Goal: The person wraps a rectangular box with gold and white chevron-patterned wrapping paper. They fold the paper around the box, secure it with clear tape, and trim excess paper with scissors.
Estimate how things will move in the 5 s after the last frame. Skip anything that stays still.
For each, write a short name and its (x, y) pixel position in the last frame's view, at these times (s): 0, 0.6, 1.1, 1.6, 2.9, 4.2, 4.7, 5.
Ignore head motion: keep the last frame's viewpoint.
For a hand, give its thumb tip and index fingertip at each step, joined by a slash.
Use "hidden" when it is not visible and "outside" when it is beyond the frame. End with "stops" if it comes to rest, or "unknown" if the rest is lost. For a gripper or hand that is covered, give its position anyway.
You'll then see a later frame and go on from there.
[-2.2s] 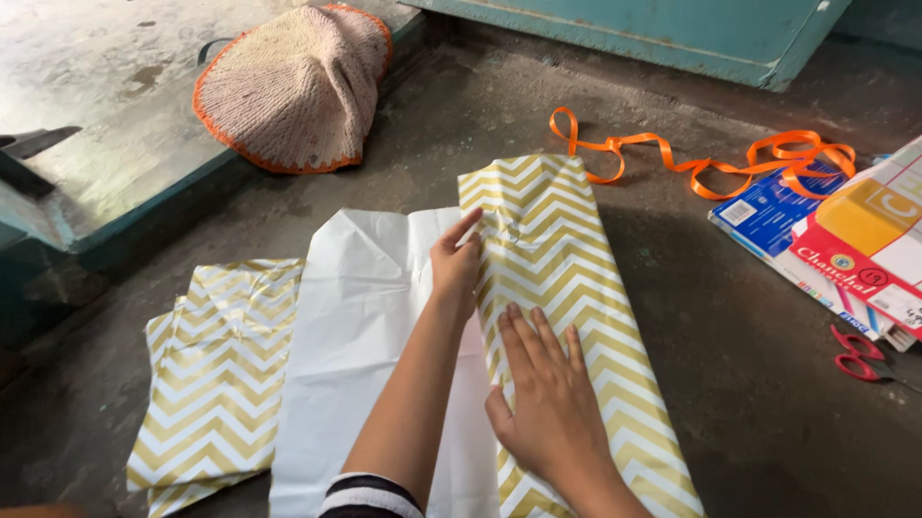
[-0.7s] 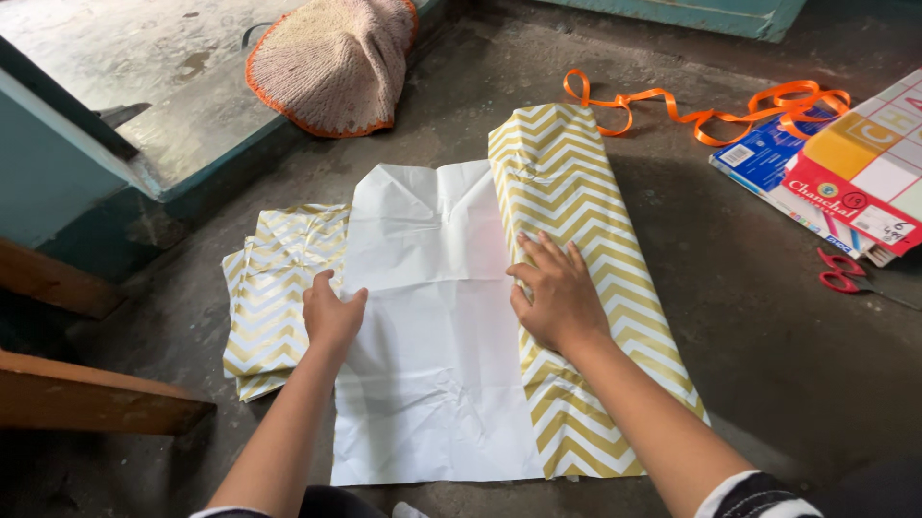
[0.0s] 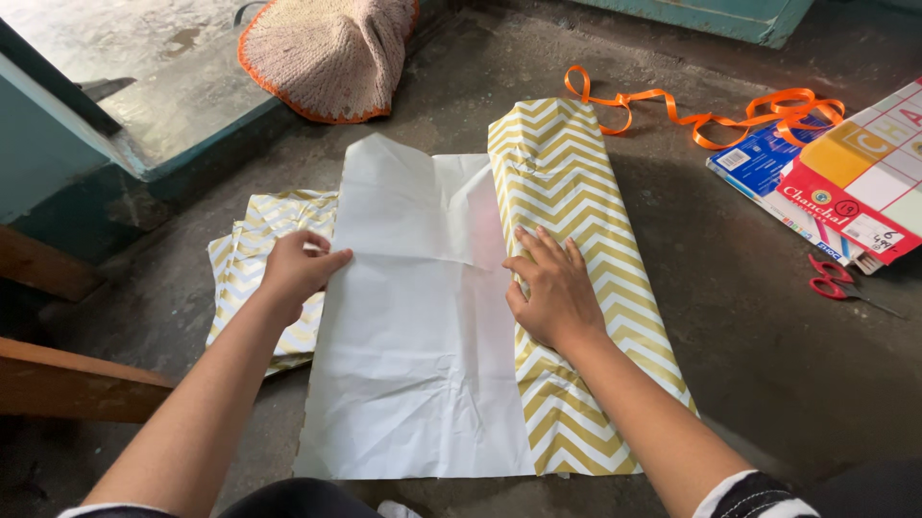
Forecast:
gold and white chevron wrapping paper sheet: (497, 302) (507, 299) (566, 290) (571, 299) (568, 285) (489, 305) (498, 287) (498, 287)
left hand: (348, 257)/(331, 247) (418, 195)/(421, 156) (572, 172)/(565, 153) (600, 189)/(594, 173) (634, 245)/(639, 198) (380, 282)/(368, 244) (439, 245)/(420, 211) (385, 241)/(355, 199)
right hand: (514, 285)/(509, 265) (514, 283)/(509, 256) (523, 283)/(530, 236) (553, 270)/(562, 234) (654, 289)/(648, 301) (579, 344)/(579, 306) (549, 335)/(549, 300) (529, 339)/(525, 303)

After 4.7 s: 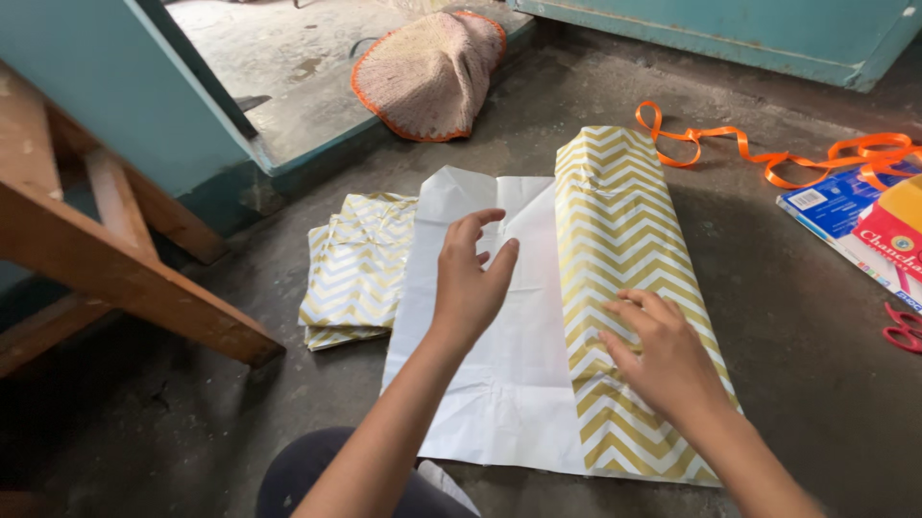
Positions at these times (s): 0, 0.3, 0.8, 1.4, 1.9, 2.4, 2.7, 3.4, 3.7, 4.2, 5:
left hand: (513, 245)/(500, 216) (474, 231)/(454, 196) (387, 210)/(362, 161) (331, 220)/(309, 161) (441, 223)/(430, 177) (526, 234)/(518, 197) (556, 244)/(549, 211) (508, 230)/(506, 207) (476, 187)/(474, 171) (515, 128)/(514, 113) (506, 81)/(509, 56)
right hand: (602, 340)/(606, 309) (584, 330)/(584, 299) (542, 330)/(540, 281) (514, 371)/(506, 321) (581, 340)/(578, 293) (623, 311)/(621, 272) (631, 308)/(628, 270) (665, 297)/(657, 274) (648, 248)/(641, 230) (642, 182)/(638, 163) (732, 202)/(728, 164)

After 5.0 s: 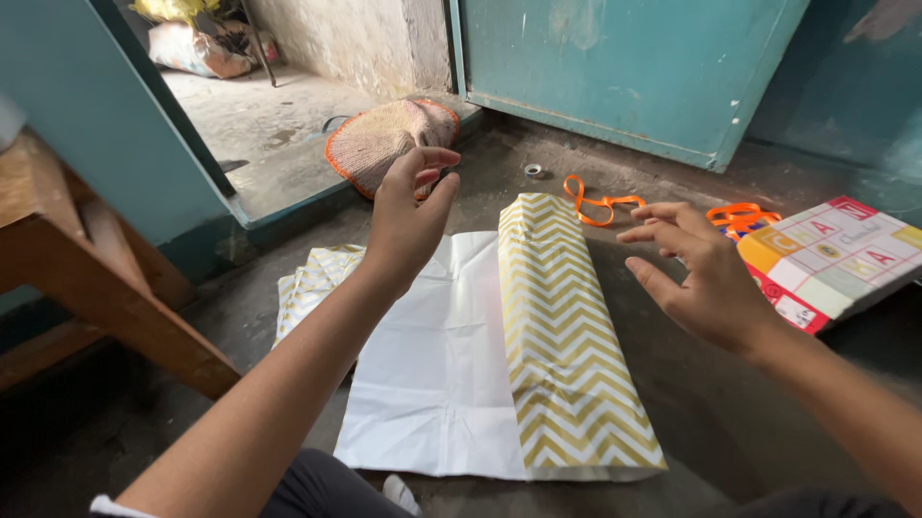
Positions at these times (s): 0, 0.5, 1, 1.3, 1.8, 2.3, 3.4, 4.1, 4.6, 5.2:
small roll of clear tape: (533, 170) (533, 170) (533, 170) (533, 170) (535, 153) (545, 157) (596, 270) (558, 299) (576, 299) (528, 316)
red-handled scissors: (823, 373) (823, 373) (823, 373) (823, 373) (823, 373) (823, 373) (823, 373) (823, 373) (823, 373) (787, 399)
left hand: (454, 177)/(455, 159) (513, 168)/(513, 152) (544, 193)/(547, 181) (545, 187)/(556, 182) (526, 178)/(536, 172) (542, 170)/(545, 163) (574, 275)/(584, 255) (580, 287)/(574, 289) (587, 272)/(586, 286) (536, 296)/(555, 296)
right hand: (632, 265)/(625, 236) (709, 270)/(705, 245) (656, 230)/(652, 214) (635, 214)/(638, 192) (612, 210)/(618, 185) (630, 219)/(628, 204) (708, 353)/(691, 339) (762, 349)/(756, 340) (773, 383)/(798, 356) (779, 414)/(800, 412)

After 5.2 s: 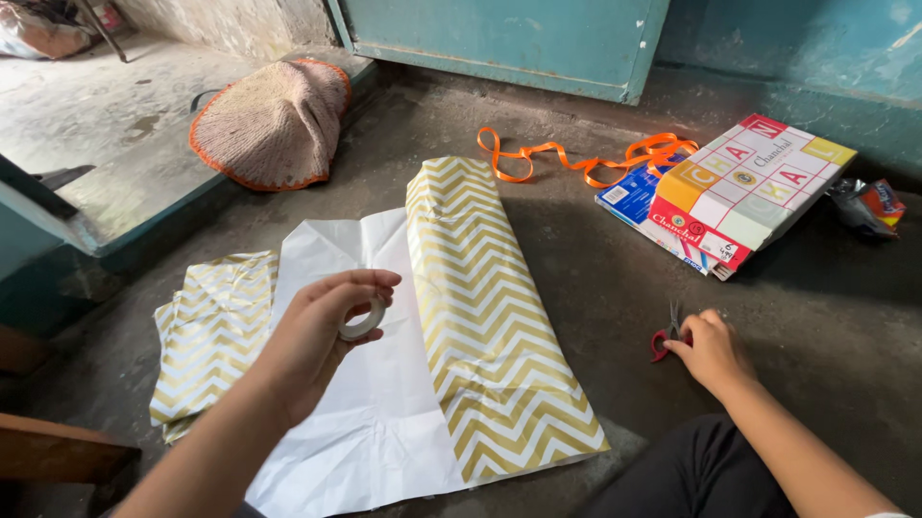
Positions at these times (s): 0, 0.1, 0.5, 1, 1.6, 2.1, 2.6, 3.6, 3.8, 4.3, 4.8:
small roll of clear tape: (359, 317) (349, 333) (354, 332) (360, 334) (388, 358) (387, 383) (392, 388) (382, 390) (384, 392) (373, 393) (369, 388)
red-handled scissors: (670, 334) (666, 338) (651, 350) (644, 367) (268, 401) (187, 369) (193, 396) (252, 359) (280, 352) (378, 359) (388, 408)
left hand: (368, 289)/(397, 283) (361, 306)/(387, 290) (345, 319)/(363, 291) (373, 330)/(370, 300) (405, 374)/(352, 286) (425, 400)/(337, 295) (435, 396)/(414, 335) (427, 411)/(390, 344) (429, 409)/(405, 357) (422, 420)/(409, 345) (416, 424)/(396, 326)
right hand: (668, 346)/(685, 340) (669, 350)/(686, 344) (673, 365)/(692, 361) (676, 375)/(691, 366) (521, 363)/(549, 326) (419, 357)/(443, 329) (431, 347)/(467, 321) (425, 324)/(450, 302) (428, 322)/(453, 300) (438, 376)/(464, 334) (417, 445)/(472, 430)

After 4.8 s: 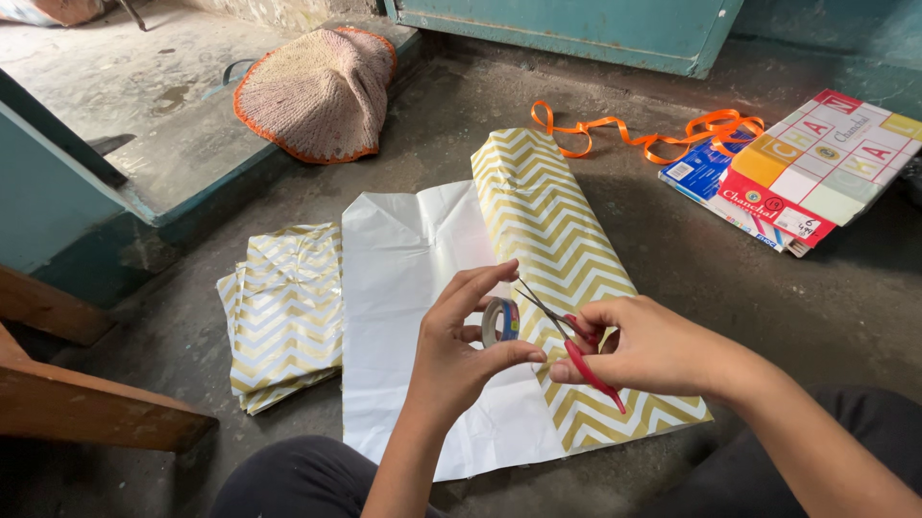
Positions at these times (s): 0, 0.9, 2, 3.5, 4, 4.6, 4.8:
small roll of clear tape: (500, 324) (508, 329) (521, 342) (504, 325) (500, 316) (520, 323) (526, 324)
red-handled scissors: (565, 329) (558, 324) (712, 367) stops
scrap strip of clear tape: hidden hidden hidden outside (866, 325) stops
left hand: (550, 358)/(521, 265) (552, 363)/(525, 266) (557, 390)/(533, 274) (533, 357)/(511, 274) (529, 342)/(504, 272) (550, 360)/(514, 281) (557, 367)/(521, 288)
right hand: (547, 379)/(593, 368) (554, 360)/(617, 356) (638, 292)/(625, 258) outside/(920, 192) (821, 266)/(830, 249) (597, 311)/(585, 295) (552, 338)/(546, 301)

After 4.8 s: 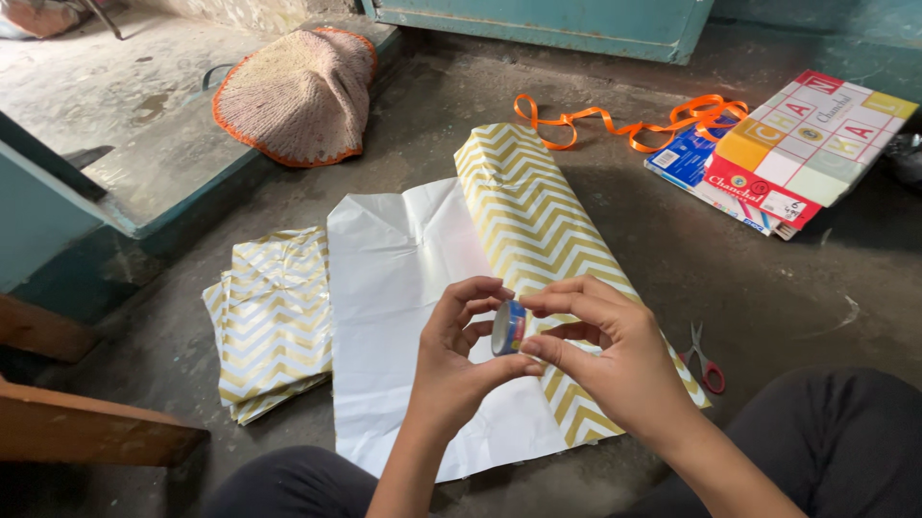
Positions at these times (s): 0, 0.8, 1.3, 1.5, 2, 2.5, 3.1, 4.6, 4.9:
small roll of clear tape: (507, 327) (502, 335) (515, 342) (515, 340) (512, 340) (503, 337) (509, 339) (493, 339) (479, 335)
left hand: (541, 369)/(501, 290) (547, 374)/(501, 293) (558, 384)/(518, 310) (558, 380)/(523, 311) (554, 376)/(498, 296) (552, 369)/(495, 302) (556, 373)/(499, 305) (515, 335)/(514, 324) (498, 326)/(501, 326)
right hand: (534, 341)/(526, 303) (526, 334)/(525, 325) (536, 331)/(546, 335) (540, 327)/(550, 334) (537, 328)/(527, 320) (527, 330)/(527, 325) (533, 327)/(529, 335) (525, 307)/(535, 298) (532, 303)/(533, 292)

